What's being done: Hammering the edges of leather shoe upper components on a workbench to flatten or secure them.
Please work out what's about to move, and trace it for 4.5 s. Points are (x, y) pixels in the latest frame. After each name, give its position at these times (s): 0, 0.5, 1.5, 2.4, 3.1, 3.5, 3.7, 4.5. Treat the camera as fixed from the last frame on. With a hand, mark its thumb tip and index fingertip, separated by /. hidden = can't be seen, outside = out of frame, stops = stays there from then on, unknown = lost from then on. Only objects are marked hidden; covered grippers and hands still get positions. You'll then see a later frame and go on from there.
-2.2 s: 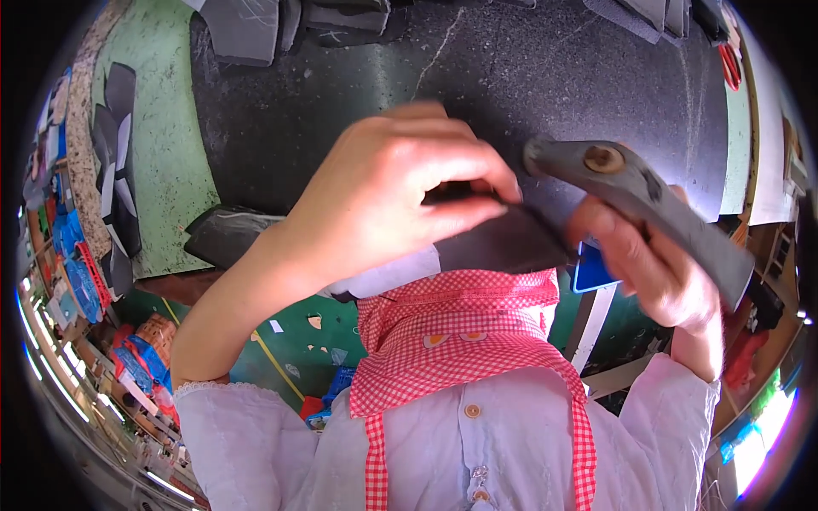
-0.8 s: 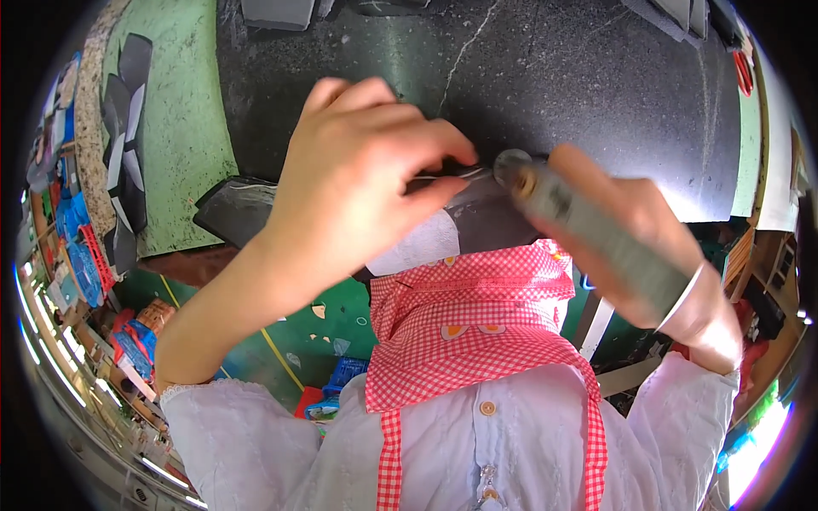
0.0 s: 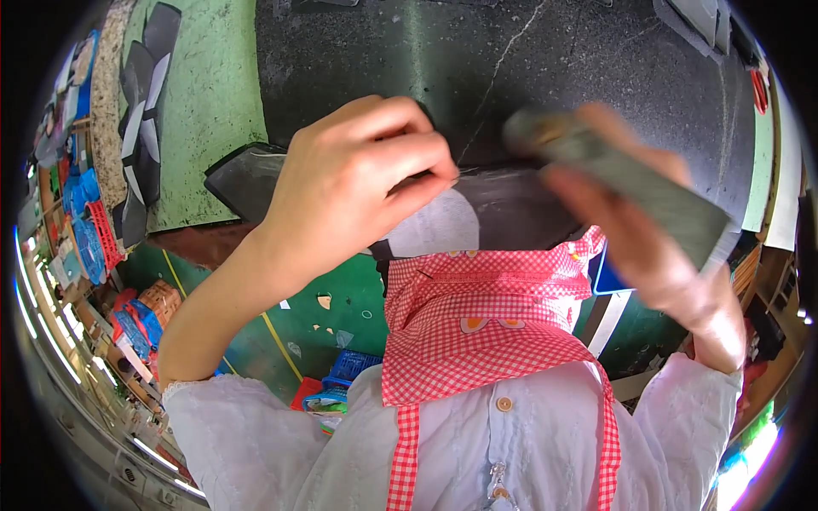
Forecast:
metal hammer with wooden handle: (611, 176) (686, 181) (653, 138) (597, 134) (502, 185) (725, 201) (651, 166) (591, 156)
black leather shoe upper with white patch: (422, 217) (493, 189) (484, 196) (469, 201) (448, 207) (601, 196) (577, 202) (548, 204)
left hand: (434, 177)/(434, 163) (492, 155)/(509, 130) (440, 162)/(450, 141) (411, 173)/(420, 155) (361, 167)/(373, 150) (507, 179)/(526, 140) (478, 171)/(488, 156) (418, 161)/(431, 144)
right hand: (568, 183)/(557, 152) (640, 207)/(633, 138) (592, 174)/(579, 97) (539, 171)/(530, 137) (461, 185)/(450, 142) (661, 219)/(664, 152) (595, 204)/(593, 171) (526, 193)/(533, 148)

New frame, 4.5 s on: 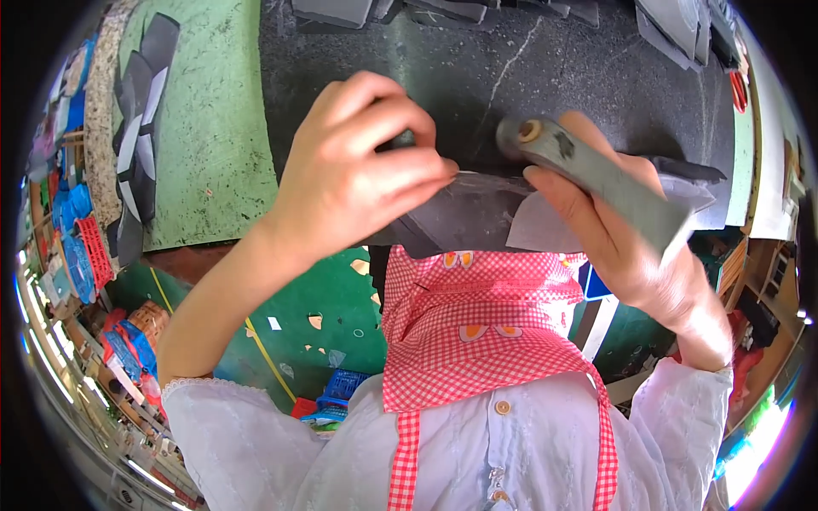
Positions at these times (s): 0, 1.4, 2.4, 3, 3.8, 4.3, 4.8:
metal hammer with wooden handle: (591, 172) hidden hidden (647, 228) (658, 167) (633, 178) (633, 177)
black leather shoe upper with white patch: (550, 217) (156, 106) (137, 122) stops
left hand: (426, 178)/(441, 162) (104, 217)/(81, 185) unknown
right hand: (532, 208)/(538, 166) (689, 27)/(666, 12) unknown

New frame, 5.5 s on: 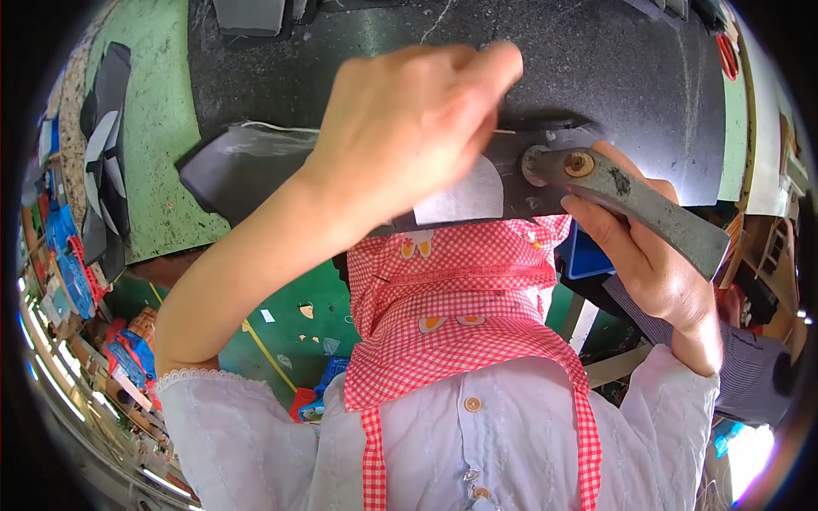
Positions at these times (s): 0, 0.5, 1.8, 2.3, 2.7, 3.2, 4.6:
metal hammer with wooden handle: (626, 198) (615, 176) (570, 176) (586, 132) (496, 178) (426, 194) (505, 203)
black leather shoe upper with white patch: (422, 189) (430, 193) (414, 192) (403, 202) (387, 212) (355, 226) (529, 158)
left hand: (484, 108)/(475, 96) (445, 146)/(465, 131) (399, 162)/(404, 141) (363, 179)/(365, 165) (337, 191)/(342, 170) (292, 197)/(294, 183) (337, 168)/(346, 144)
right hand: (564, 232)/(563, 163) (573, 172)/(561, 126) (508, 182)/(505, 142) (502, 165)/(506, 125) (439, 190)/(426, 140) (377, 208)/(364, 180) (453, 181)/(431, 134)

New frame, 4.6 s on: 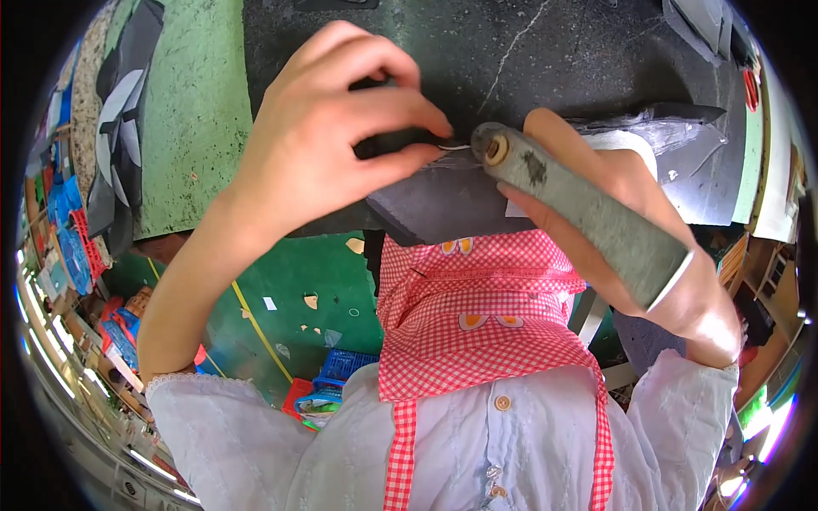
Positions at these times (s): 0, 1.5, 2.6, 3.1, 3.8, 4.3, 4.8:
metal hammer with wooden handle: (575, 202) (538, 154) hidden hidden (736, 46) (662, 217) (658, 160)
black leather shoe upper with white patch: (594, 164) (560, 192) hidden (113, 100) stops
black leather shoe upper with white patch: hidden hidden hidden hidden (388, 231) (452, 179) (463, 183)
left hand: (400, 154)/(417, 129) (461, 254)/(478, 235) (113, 117)/(88, 93) unknown
right hand: (530, 177)/(508, 130) (498, 175)/(491, 147) unknown

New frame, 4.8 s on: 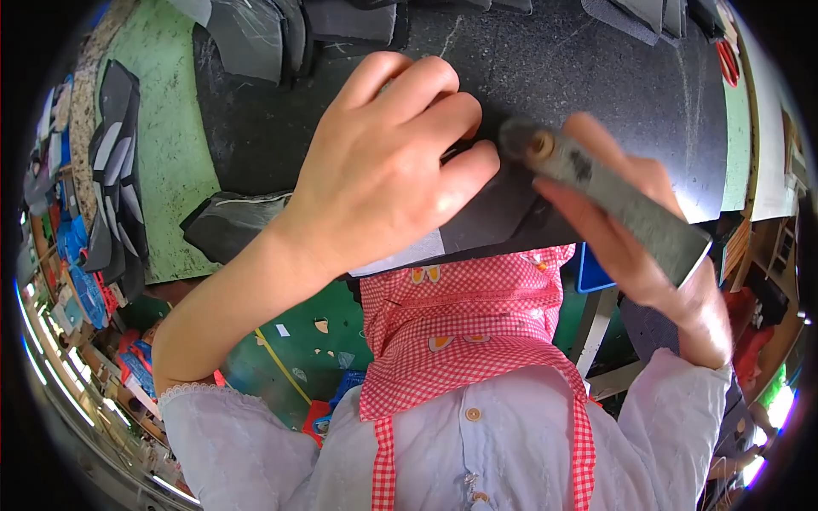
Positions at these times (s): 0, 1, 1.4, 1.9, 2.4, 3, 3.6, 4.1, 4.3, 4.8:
metal hammer with wooden handle: (601, 185) (548, 163) (520, 241) (622, 225) (591, 226) (533, 238) (470, 242) (393, 234) (381, 252) (574, 173)
black leather shoe upper with white patch: (396, 236) (348, 256) (347, 269) (425, 253) (427, 267) (393, 276) (339, 293) (309, 314) (320, 314) (449, 250)
left hand: (451, 172)/(477, 155) (383, 199)/(389, 179) (370, 211)/(370, 203) (435, 201)/(445, 169) (426, 213)/(442, 197) (371, 231)/(378, 217) (338, 243)/(342, 224) (296, 242)/(287, 235) (295, 239)/(290, 234) (393, 211)/(401, 200)
right hand: (551, 196)/(544, 144) (495, 210)/(481, 170) (469, 224)/(457, 194) (570, 246)/(562, 188) (526, 241)/(519, 185) (478, 245)/(476, 213) (427, 250)/(417, 223) (364, 262)/(354, 240) (363, 248)/(348, 224) (508, 225)/(489, 177)

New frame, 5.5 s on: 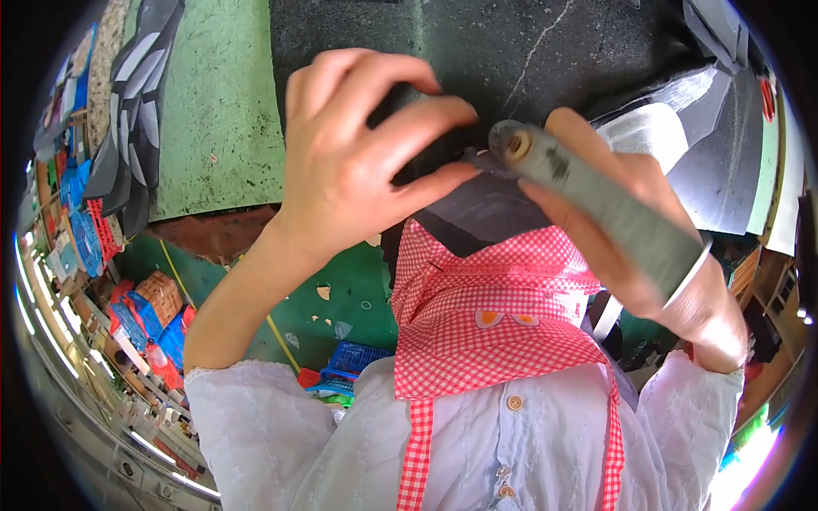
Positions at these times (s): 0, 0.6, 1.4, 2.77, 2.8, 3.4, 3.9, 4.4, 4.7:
metal hammer with wooden handle: (594, 194) (575, 186) outside hidden hidden (691, 233) (697, 212) (706, 164) (697, 153)
black leather shoe upper with white patch: (613, 153) (615, 154) (639, 176) (140, 94) stops
black leather shoe upper with white patch: hidden hidden hidden outside outside (507, 169) (517, 184) (517, 185) (514, 190)
left hand: (435, 161)/(445, 130) (442, 174)/(448, 165) (621, 202)/(672, 175) unknown
right hand: (542, 196)/(528, 157) (526, 177)/(529, 151) (608, 31)/outside unknown

